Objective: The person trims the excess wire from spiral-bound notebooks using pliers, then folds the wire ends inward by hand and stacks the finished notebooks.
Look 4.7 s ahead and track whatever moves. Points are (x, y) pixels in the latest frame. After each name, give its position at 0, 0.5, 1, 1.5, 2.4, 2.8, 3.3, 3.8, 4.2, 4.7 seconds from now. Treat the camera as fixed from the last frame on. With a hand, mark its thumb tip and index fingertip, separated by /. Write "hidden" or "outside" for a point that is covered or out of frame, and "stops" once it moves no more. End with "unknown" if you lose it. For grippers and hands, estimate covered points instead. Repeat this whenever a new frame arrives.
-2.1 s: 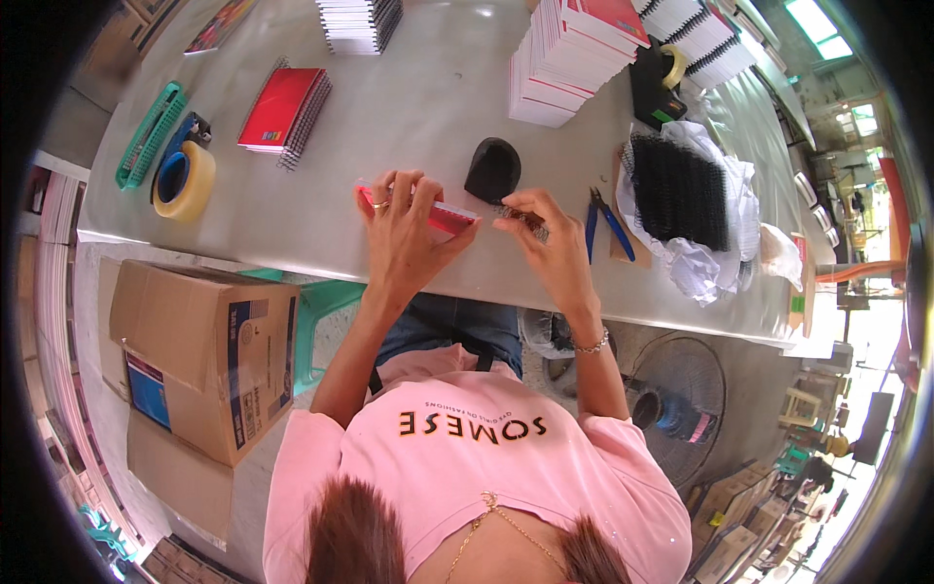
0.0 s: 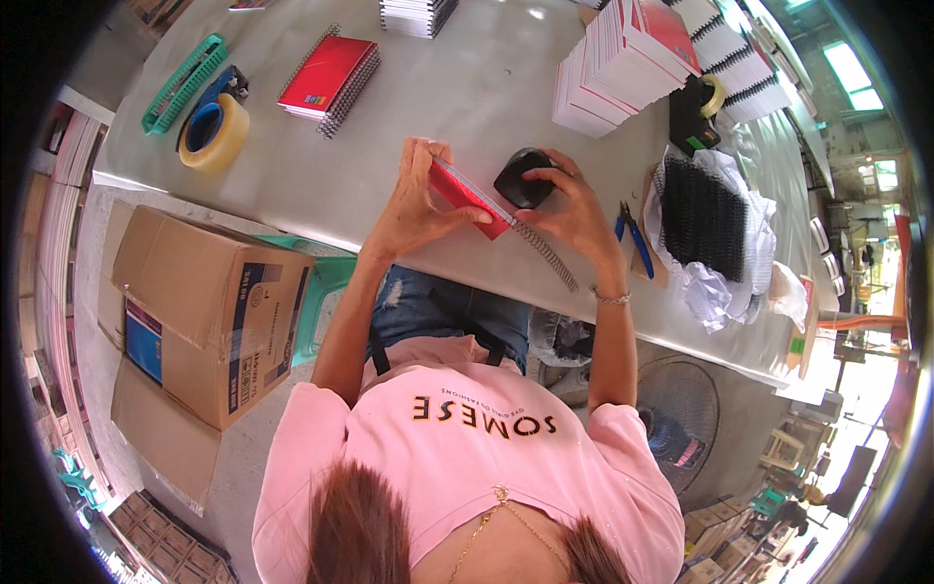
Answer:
red notebook: (466, 197) (465, 199) (466, 198) (468, 203) (474, 217) (475, 222) (497, 213) (505, 220) (515, 222) (521, 227)
black spiral binding coil: (543, 250) (536, 255) (532, 257) (535, 261) (513, 254) (496, 240) (509, 206) (520, 213) (526, 209) (527, 205)
black rounded rubber pad: (524, 178) (537, 214) (534, 213) (549, 236) (522, 221) (514, 220) (527, 189) stops
blue-handled pliers: (630, 235) (630, 235) (630, 235) (630, 235) (630, 235) (630, 235) (630, 235) (625, 244) (469, 255) (495, 277)
left hand: (490, 221)/(451, 156) (489, 225)/(450, 160) (486, 227)/(451, 153) (485, 231)/(452, 142) (485, 245)/(466, 161) (485, 252)/(470, 162) (502, 221)/(468, 163) (477, 207)/(478, 196) (468, 216)/(482, 199) (464, 225)/(475, 205)
right hand: (524, 218)/(533, 168) (545, 246)/(545, 219) (536, 241)/(536, 217) (550, 266)/(543, 246) (533, 259)/(530, 242) (529, 261)/(527, 240) (565, 207)/(594, 173) (597, 244)/(630, 215) (464, 276)/(481, 229) (499, 258)/(477, 240)

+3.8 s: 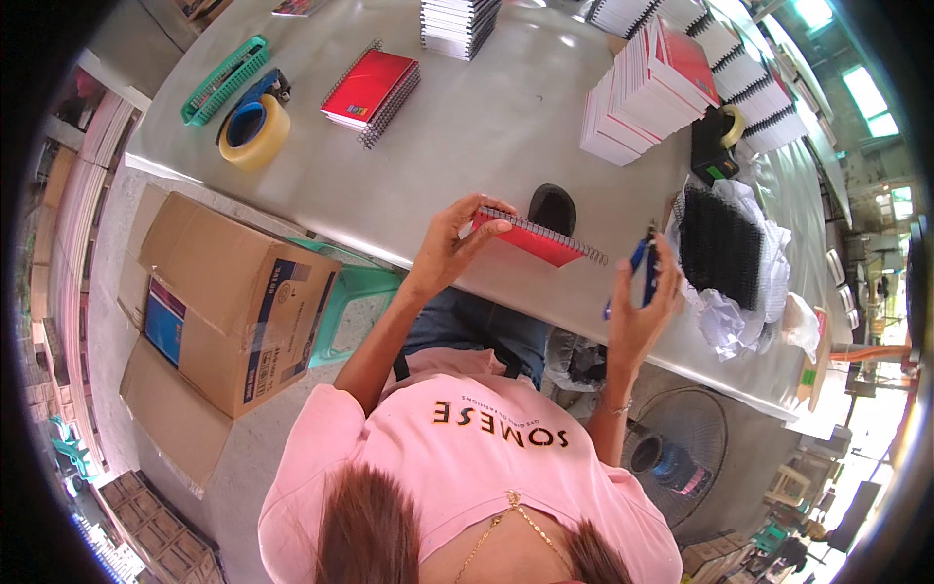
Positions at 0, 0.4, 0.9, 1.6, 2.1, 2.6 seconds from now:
red notebook: (528, 238) (538, 241) (543, 246) (364, 86) (379, 99) (371, 88)
black spiral binding coil: (543, 232) (548, 229) (550, 225) (389, 70) (396, 103) (392, 96)
blue-handled pliers: (641, 266) (493, 269) (516, 291) (629, 257) stops
left hand: (503, 225)/(504, 215) (493, 233)/(508, 217) (489, 241)/(501, 223) (367, 15)/(386, 13) (418, 54)/(421, 67) (444, 57)/(443, 52)
right hand: (615, 265)/(646, 238) (487, 290)/(506, 245) (521, 273)/(501, 256) (632, 246)/(638, 232) (638, 237)/(639, 226) (678, 199)/(675, 187)

